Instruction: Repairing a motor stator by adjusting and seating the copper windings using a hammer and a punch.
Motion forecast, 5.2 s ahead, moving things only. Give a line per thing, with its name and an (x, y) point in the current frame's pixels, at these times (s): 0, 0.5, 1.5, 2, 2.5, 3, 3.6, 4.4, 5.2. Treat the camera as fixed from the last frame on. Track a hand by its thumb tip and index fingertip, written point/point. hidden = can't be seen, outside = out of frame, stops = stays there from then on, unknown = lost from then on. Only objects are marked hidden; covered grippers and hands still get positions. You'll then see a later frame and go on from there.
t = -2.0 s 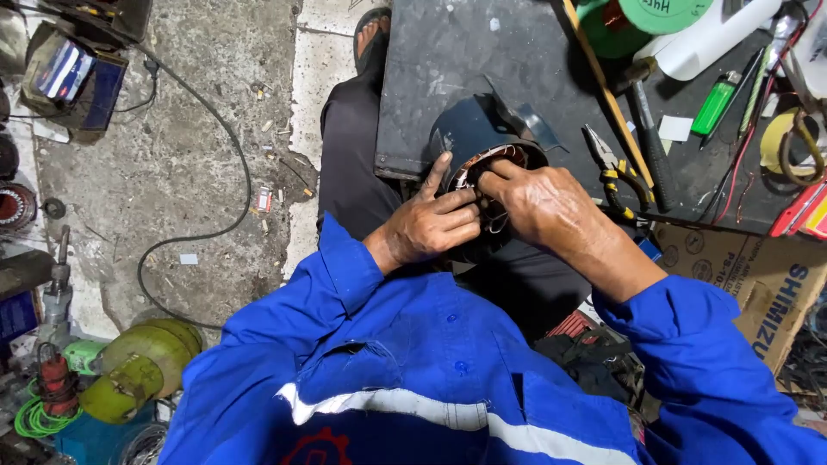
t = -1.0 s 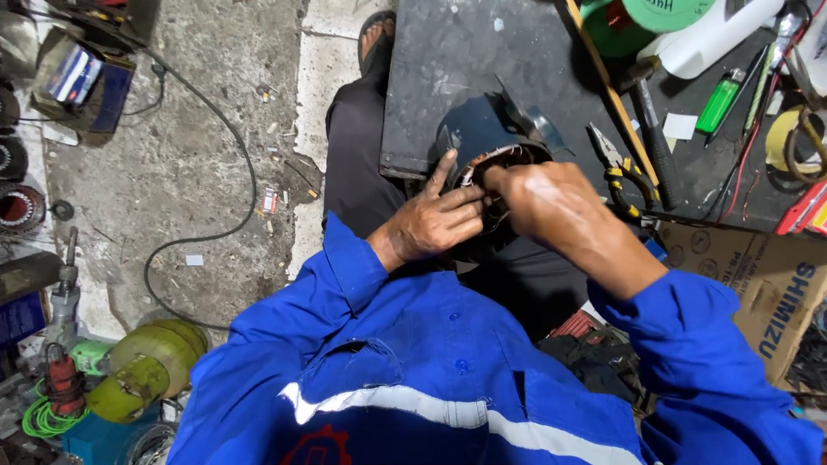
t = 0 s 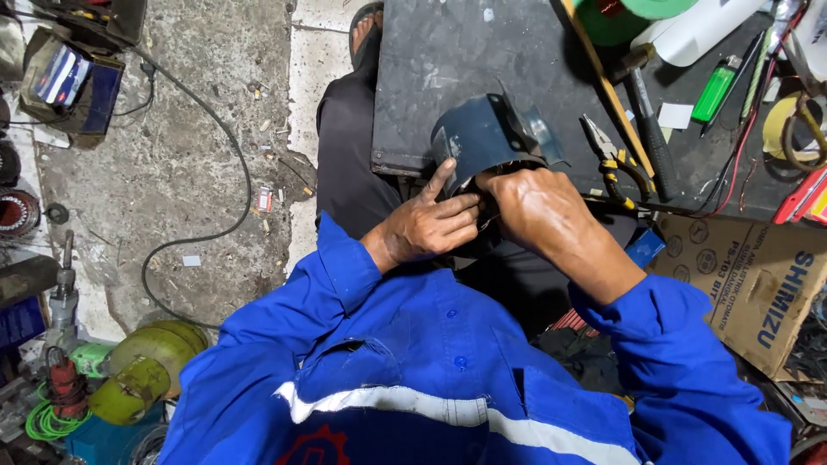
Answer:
motor stator with copper windings: (488, 149) (491, 147) (481, 146) (471, 115) stops
white lacing string: (502, 223) (490, 218) (543, 168) (571, 180) (522, 189) (498, 200) (470, 165) (472, 182) (470, 182)
left hand: (479, 225)/(470, 222) (480, 221)/(467, 219) (476, 209)/(469, 212) (469, 168)/(460, 170) (459, 146)/(460, 151) (468, 150)/(460, 151) (466, 147)/(459, 150) (466, 143)/(455, 151) (471, 159)/(460, 152)
right hand: (501, 188)/(487, 186) (494, 193)/(489, 195) (576, 187)/(559, 169) (581, 180)/(566, 171) (505, 185)/(503, 164) (521, 213)/(545, 182) (470, 167)/(474, 168) (476, 201)/(479, 197) (473, 199)/(472, 200)

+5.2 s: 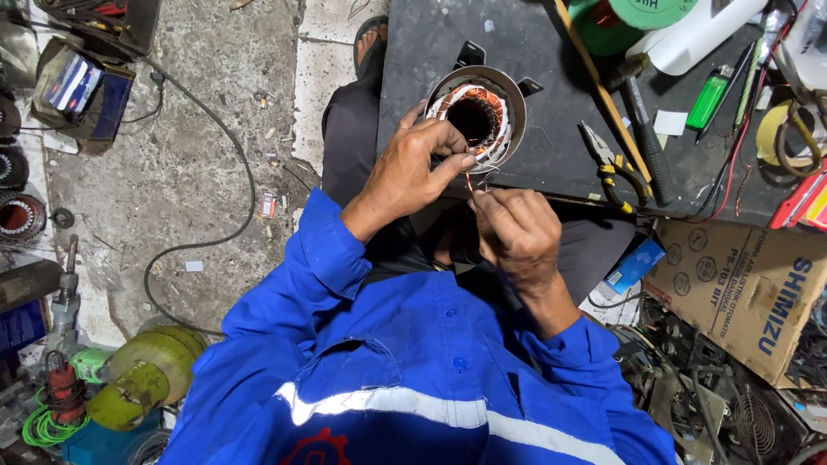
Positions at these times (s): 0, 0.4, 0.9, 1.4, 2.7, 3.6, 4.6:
white lacing string: (474, 182) (474, 183) (486, 187) (489, 180) (494, 177) (500, 157) (502, 158)
left hand: (475, 160)/(464, 153) (473, 156)/(464, 152) (466, 142)/(462, 151) (464, 139)/(463, 148) (474, 159)/(466, 152) (466, 179)/(465, 158) (468, 175)/(471, 162)
right hand: (477, 198)/(476, 199) (483, 202)/(478, 205) (498, 202)/(495, 201) (496, 194)/(495, 189) (531, 169)/(528, 170) (520, 142)/(522, 154) (504, 154)/(507, 161)

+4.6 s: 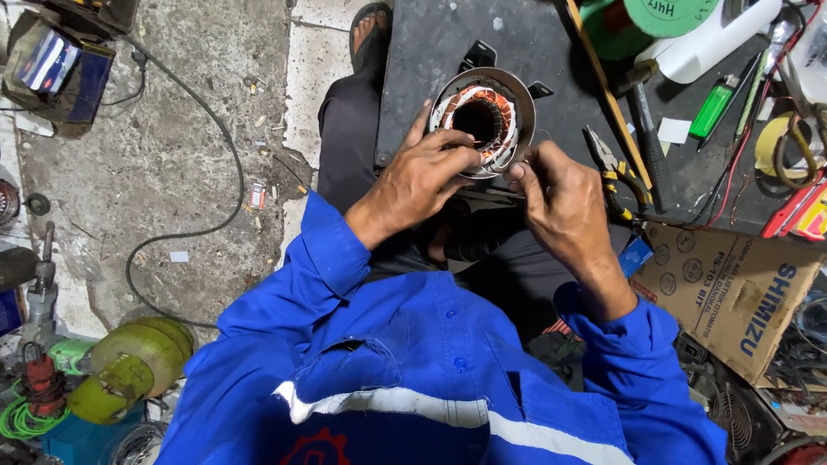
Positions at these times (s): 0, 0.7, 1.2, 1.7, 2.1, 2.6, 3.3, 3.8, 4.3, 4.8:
motor stator with copper windings: (482, 121) (482, 128) (486, 145) stops
white lacing string: (512, 165) (499, 178) (497, 201) (500, 206) (500, 207) (504, 207) (512, 212) (505, 206) stops
left hand: (474, 179)/(478, 166) (474, 192)/(477, 188) (483, 208)/(480, 211) (486, 212)/(482, 214) (486, 214)/(482, 214) stops
right hand: (515, 162)/(517, 168) (506, 184)/(516, 189) (506, 217)/(508, 216) (503, 218)/(506, 223) (509, 218)/(511, 220) (519, 213)/(523, 215) (524, 213)/(530, 214) (520, 207)/(524, 209) (520, 212)/(517, 218) (521, 214)/(510, 219)

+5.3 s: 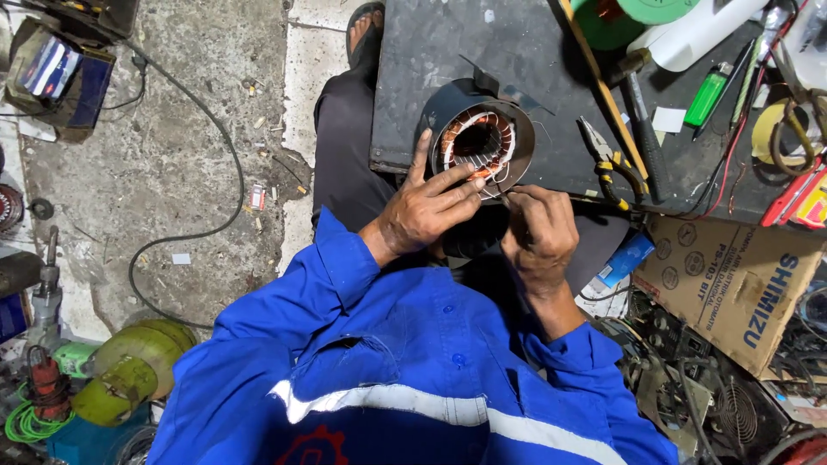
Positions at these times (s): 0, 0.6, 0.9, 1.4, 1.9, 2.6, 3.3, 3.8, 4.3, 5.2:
motor stator with copper windings: (477, 138) (478, 138) (474, 137) (471, 115) stops
white lacing string: (495, 189) (495, 188) (493, 188) (486, 163) (483, 172) (489, 165) (494, 176) (486, 164) (495, 117) (490, 148)
left hand: (479, 205)/(477, 199) (480, 207)/(479, 201) (478, 206)/(479, 199) (470, 177)/(474, 172) (469, 174)/(468, 175) (460, 168)/(470, 167) (468, 173)/(471, 172) (460, 166)/(472, 166) (459, 167)/(475, 165) (453, 166)/(477, 168)
right hand: (512, 194)/(509, 195) (509, 200)/(505, 202) (500, 196)/(500, 194) (517, 156)/(526, 120) (483, 141)/(486, 136) (490, 122)/(467, 125) (481, 130)/(477, 131) (465, 109)/(477, 115) outside (503, 121)/(510, 130)

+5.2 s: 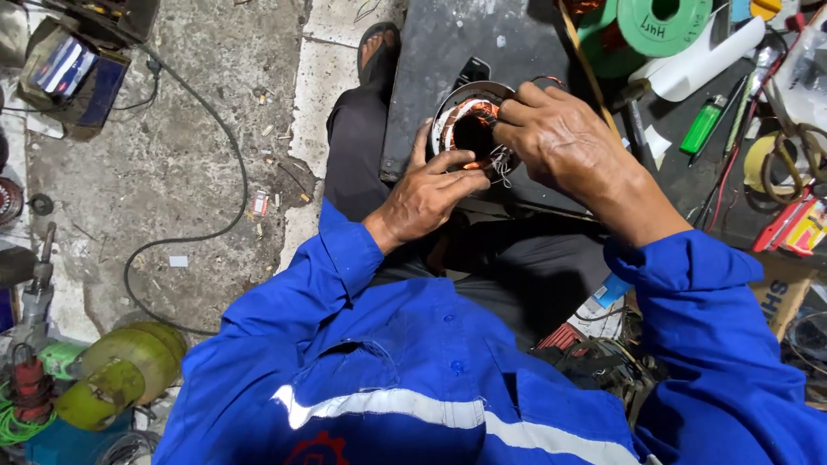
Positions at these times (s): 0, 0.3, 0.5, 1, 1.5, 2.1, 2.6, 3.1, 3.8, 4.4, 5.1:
small hammer with black grip: (640, 137) (640, 137) (640, 137) (640, 137) (640, 137) (640, 137) (640, 137) (647, 144) (589, 182) (541, 169) (548, 185)
white lacing string: (500, 161) (500, 154) (500, 142) (519, 120) (538, 97) (544, 86) (537, 53) (497, 100) (484, 100) (485, 103) (487, 111)
left hand: (463, 178)/(487, 180) (465, 176)/(486, 177) (464, 176)/(484, 178) (465, 175)/(488, 175) (466, 176)/(486, 176) (476, 175)/(482, 156) (516, 66)/(516, 69) (518, 44)/(515, 53) (519, 32)/(520, 32) (518, 33)/(516, 38) (520, 32)/(515, 41)
right hand: (513, 137)/(519, 145) (529, 120)/(514, 128) (551, 120)/(532, 129) (574, 79)/(560, 89) (616, 20)/(626, 48) (654, 17)/(615, 28) (700, 19)/(714, 21) (642, 170)/(660, 165) (599, 209)/(594, 174) (585, 198)/(551, 154) (607, 214)/(557, 182)

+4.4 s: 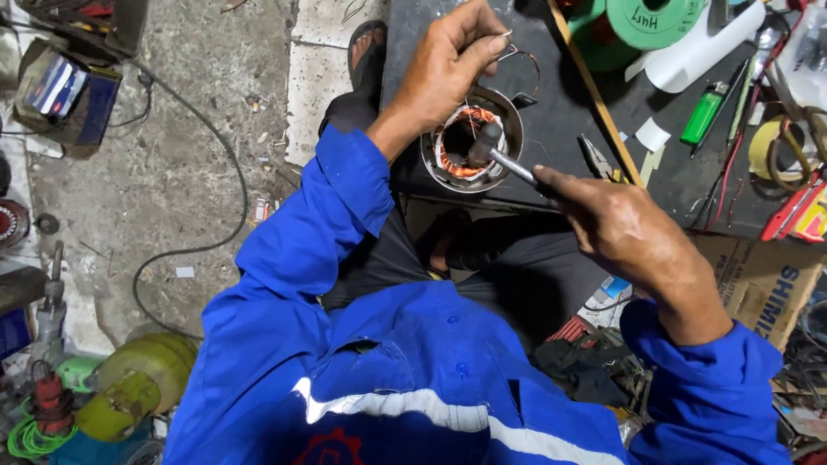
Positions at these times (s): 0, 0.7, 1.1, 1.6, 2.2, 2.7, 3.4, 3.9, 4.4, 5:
small hammer with black grip: (532, 178) (541, 191) (537, 192) (596, 152) (603, 163) stops
white lacing string: (470, 114) (473, 122) (472, 126) (471, 122) (468, 120) (471, 120) (508, 211) (531, 226) (629, 218) (630, 227)
left hand: (501, 40)/(500, 45) (503, 39)/(498, 48) (502, 42)/(499, 47) (502, 39)/(501, 46) (502, 40)/(500, 48) (505, 40)/(499, 48) (483, 213)/(482, 166) (477, 199)/(485, 172) (467, 198)/(482, 174) (467, 198)/(480, 174)
right hand: (580, 203)/(543, 161) (603, 217)/(550, 188) (590, 204)/(551, 188) (607, 173)/(618, 154) (463, 178)/(466, 171) (470, 173)/(468, 168) (520, 225)/(505, 222) (568, 245)/(552, 248) outside outside

